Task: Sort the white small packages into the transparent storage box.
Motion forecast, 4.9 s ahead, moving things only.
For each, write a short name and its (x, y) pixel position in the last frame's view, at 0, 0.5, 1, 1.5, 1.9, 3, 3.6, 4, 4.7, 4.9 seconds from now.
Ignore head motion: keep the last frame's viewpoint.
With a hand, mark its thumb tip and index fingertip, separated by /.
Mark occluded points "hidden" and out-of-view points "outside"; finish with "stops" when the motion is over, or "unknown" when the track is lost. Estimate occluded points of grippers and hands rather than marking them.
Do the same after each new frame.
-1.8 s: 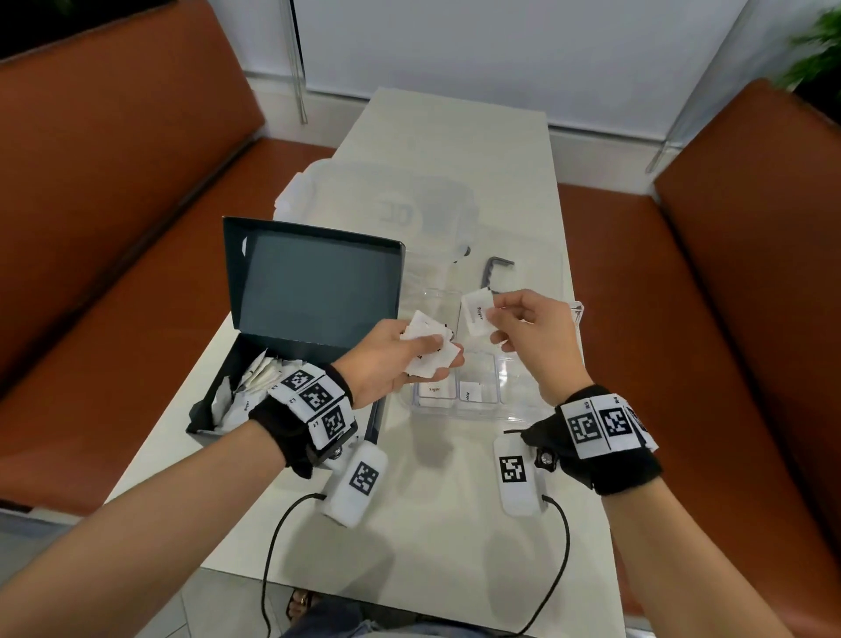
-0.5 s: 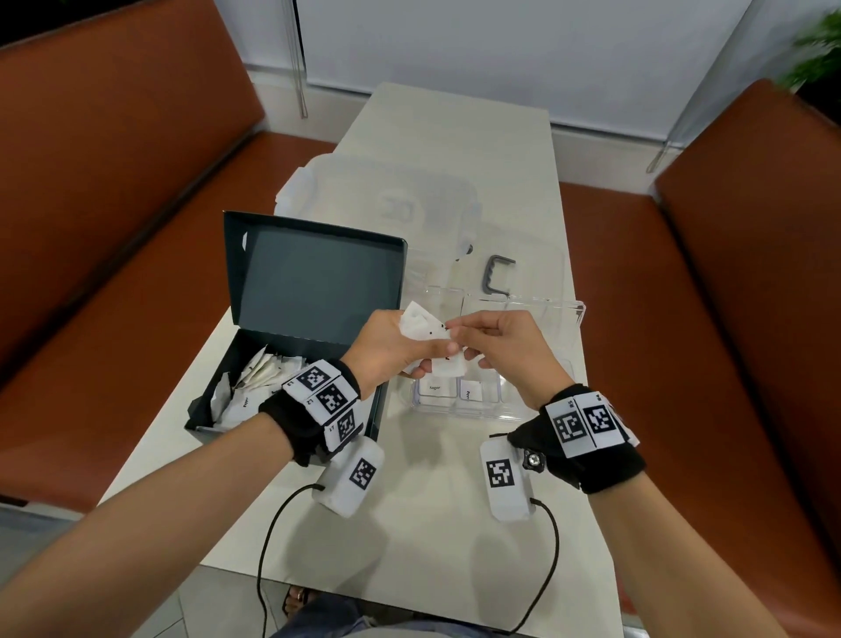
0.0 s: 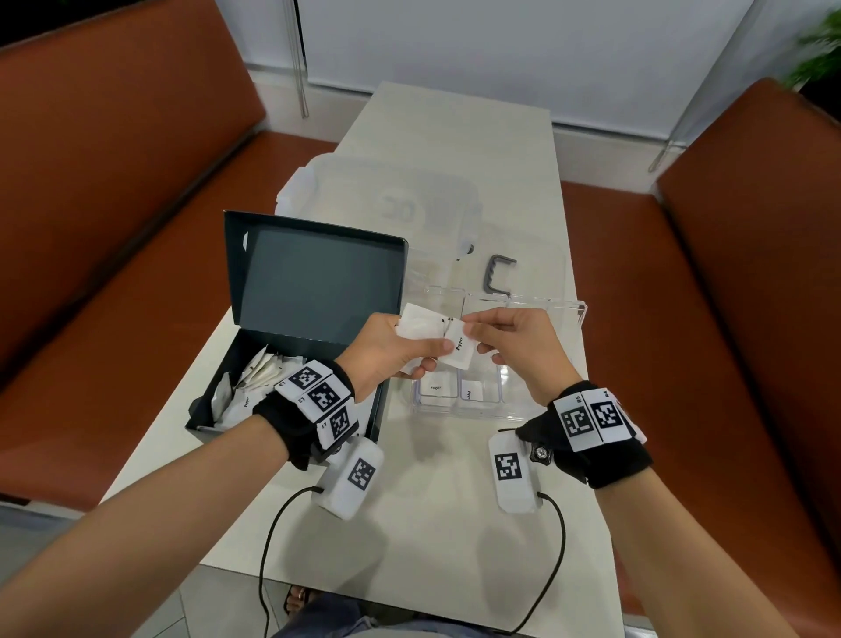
first bunch of white packets: (420, 329) (413, 329) (409, 328) (418, 340) (427, 355) (415, 325) (412, 326) (407, 329) (422, 325) (424, 327)
small white packet: (459, 345) (475, 381) (467, 386) (473, 390) stops
left hand: (450, 347)/(443, 340) (439, 344)/(433, 341) (436, 344)/(430, 342) (422, 348)/(440, 338) (444, 348)/(460, 341) (436, 325)/(435, 330) (438, 313)/(444, 323) (437, 303)/(443, 319) (454, 333)/(450, 332) (455, 334)/(449, 335)
right hand: (468, 325)/(464, 320) (477, 357)/(469, 358) (475, 375)/(471, 374) (474, 329)/(461, 329) (459, 316)/(458, 313) (469, 329)/(455, 327) (466, 329)/(448, 329) (458, 332)/(439, 326) (467, 320)/(462, 306) (467, 320)/(463, 313)

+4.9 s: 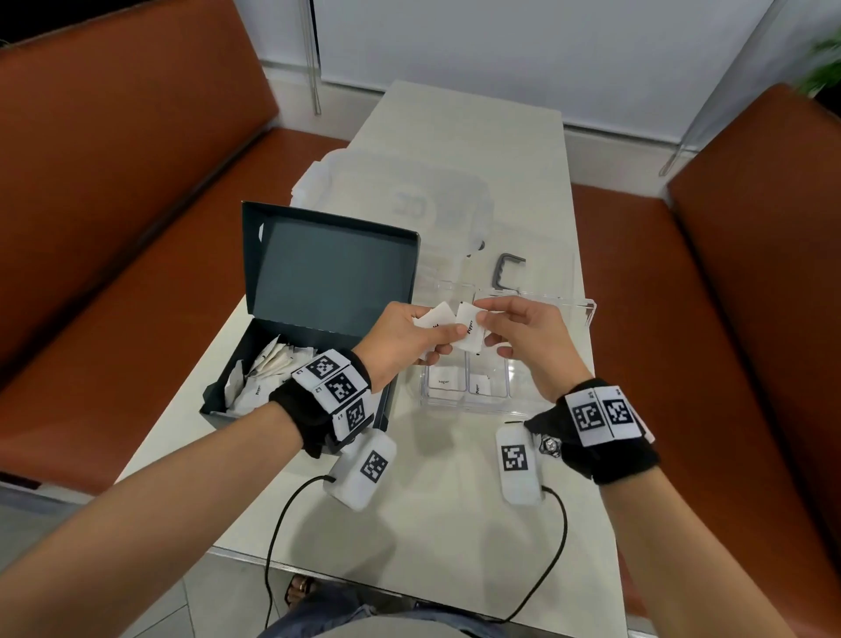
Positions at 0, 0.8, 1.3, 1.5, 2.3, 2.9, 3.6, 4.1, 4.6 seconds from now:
first bunch of white packets: (435, 320) (418, 321) (419, 320) (418, 318) (439, 335) (430, 345) (439, 351) (437, 352) (425, 357)
small white packet: (469, 328) (479, 381) (480, 383) (480, 382) (483, 384) (483, 384) (483, 384) (483, 384) hidden
small white packet: hidden hidden hidden hidden hidden (483, 314) (472, 328) (489, 318) (481, 377)
left hand: (466, 327)/(459, 329) (445, 329)/(442, 331) (447, 330)/(444, 331) (445, 327)/(442, 329) (437, 274)/(468, 326) (456, 314)/(467, 318) (472, 310)/(484, 324) (465, 302)/(473, 327) (456, 315)/(458, 330)
right hand: (478, 314)/(474, 307) (484, 365)/(481, 365) (497, 379)/(470, 366) (492, 385)/(468, 368) (469, 304)/(468, 295) (497, 312)/(499, 309) (486, 317)/(472, 301) (500, 309)/(499, 306) (484, 362)/(479, 365)

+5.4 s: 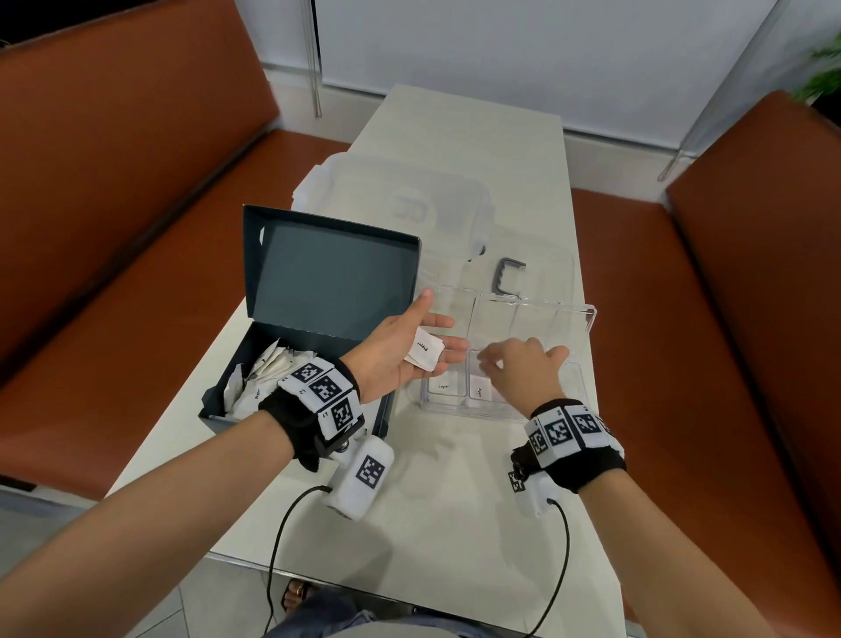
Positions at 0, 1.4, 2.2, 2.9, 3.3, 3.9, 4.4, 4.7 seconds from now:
first bunch of white packets: (424, 349) (486, 334) (480, 364) (479, 365) (479, 364) (481, 365) hidden hidden
left hand: (432, 288)/(453, 324) (483, 327)/(495, 332) (451, 338)/(460, 338) (453, 339)/(461, 341) (456, 339)/(463, 341) (409, 314)/(419, 321) (303, 408)/(317, 387) (320, 431)/(328, 418)
right hand: (486, 353)/(477, 352) (498, 316)/(493, 307) (488, 350)/(482, 351) (492, 354)/(487, 354) (492, 356)/(490, 355) (431, 316)/(423, 309) (345, 422)/(352, 405) (347, 434)/(354, 425)

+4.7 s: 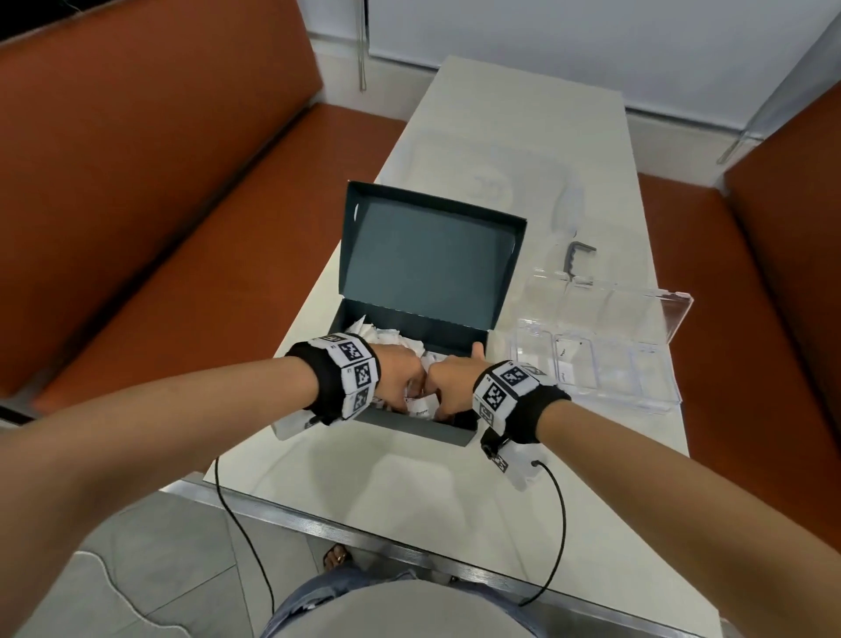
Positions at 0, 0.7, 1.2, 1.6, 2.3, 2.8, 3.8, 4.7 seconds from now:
second bunch of white packets: hidden (423, 369) (406, 290) (426, 284) (516, 307) (521, 309) (523, 314) (531, 299)
small white packet: hidden hidden hidden hidden (569, 276) (570, 351) stops
left hand: (410, 408)/(414, 395) (419, 381)/(408, 372) (409, 289)/(405, 271) (446, 279)/(464, 276) (559, 287)/(559, 296) (555, 289)/(558, 298) (560, 298)/(558, 307) (571, 316)/(566, 305)
right hand: (435, 412)/(438, 404) (428, 389)/(431, 380) (441, 298)/(430, 296) (454, 291)/(434, 286) (584, 269)/(587, 264) (590, 333)/(580, 331) (584, 308)/(585, 307) (605, 311)/(601, 294)

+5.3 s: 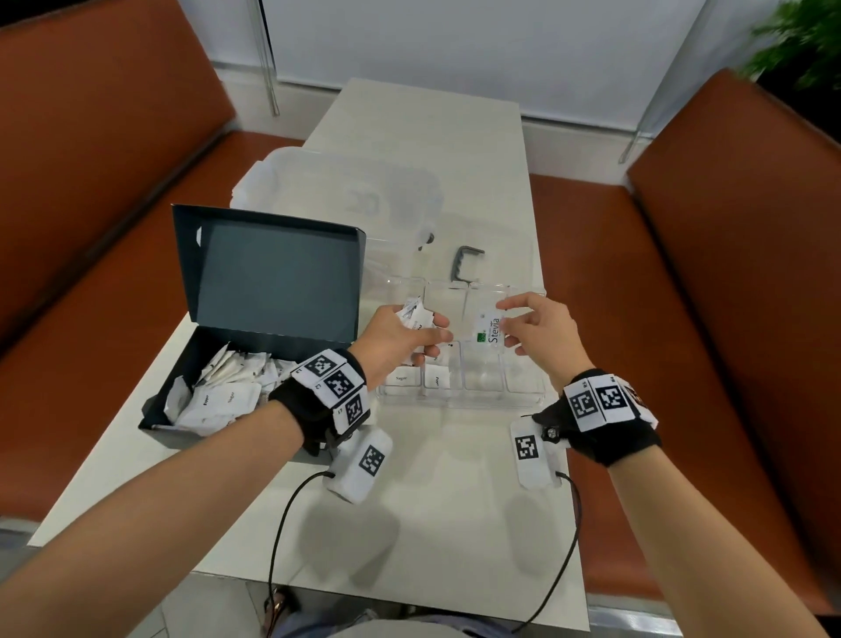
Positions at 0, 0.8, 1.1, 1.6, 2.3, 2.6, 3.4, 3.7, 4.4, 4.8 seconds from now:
second bunch of white packets: (415, 317) (401, 321) (398, 321) (397, 323) (423, 342) (440, 346) (379, 336) (367, 339) stops
white Stevia packet with green logo: (489, 330) (475, 381) stops
small white packet: hidden hidden hidden hidden (428, 333) (452, 332) (442, 360) (435, 353) stops
left hand: (447, 337)/(444, 327) (434, 340)/(430, 332) (432, 340)/(428, 331) (431, 342)/(427, 332) (426, 281)/(452, 324) (444, 280)/(480, 322) (388, 306)/(403, 315) (379, 311)/(393, 319) (377, 308)/(391, 318) (384, 303)/(399, 319)
right hand: (505, 321)/(498, 309) (490, 363)/(482, 359) (478, 372)/(477, 360) (470, 378)/(474, 375) (482, 309)/(476, 311) (441, 338)/(450, 315) (452, 337)/(440, 341) (457, 332)/(445, 334) (450, 342)/(440, 345) (443, 342)/(447, 337)

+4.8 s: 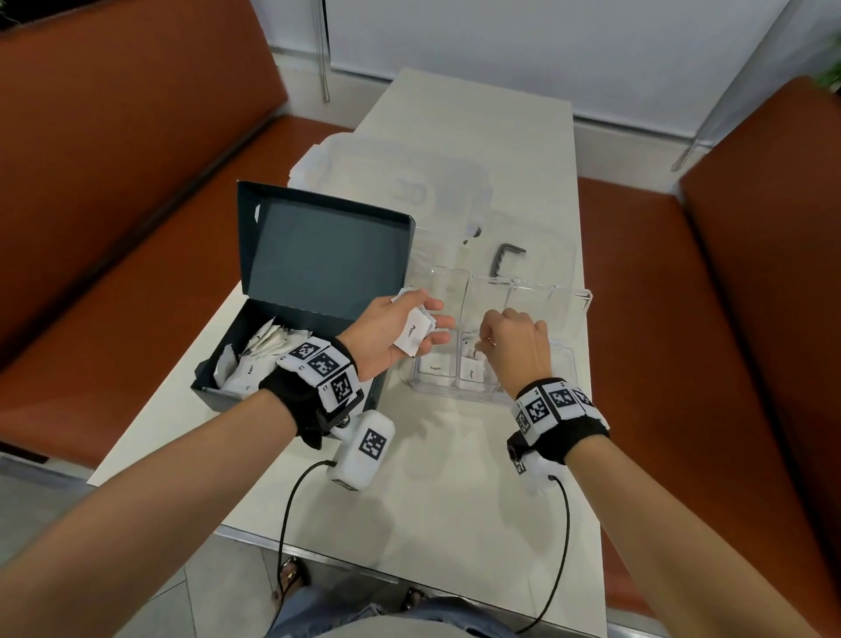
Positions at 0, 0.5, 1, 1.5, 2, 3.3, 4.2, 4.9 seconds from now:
second bunch of white packets: (413, 328) (437, 325) (425, 330) (418, 333) (418, 331) (436, 318) (448, 332) (463, 332)
small white packet: (414, 332) (463, 317) (477, 345) (471, 347) (471, 347) (478, 351) hidden hidden
white Stevia packet with green logo: hidden hidden (429, 324) (422, 327) (422, 326) (480, 323) (508, 374) hidden
left hand: (430, 292)/(442, 308) (449, 285)/(471, 305) (430, 293)/(450, 312) (421, 297)/(443, 313) (423, 295)/(444, 314) (474, 321)/(465, 314) (480, 320)/(481, 326) (454, 266)/(503, 324)
right hand: (481, 336)/(485, 332) (463, 312)/(464, 310) (493, 336)/(490, 334) (484, 343)/(484, 338) (481, 344)/(482, 333) (495, 307)/(487, 295) (510, 367)/(502, 356) (453, 335)/(463, 301)

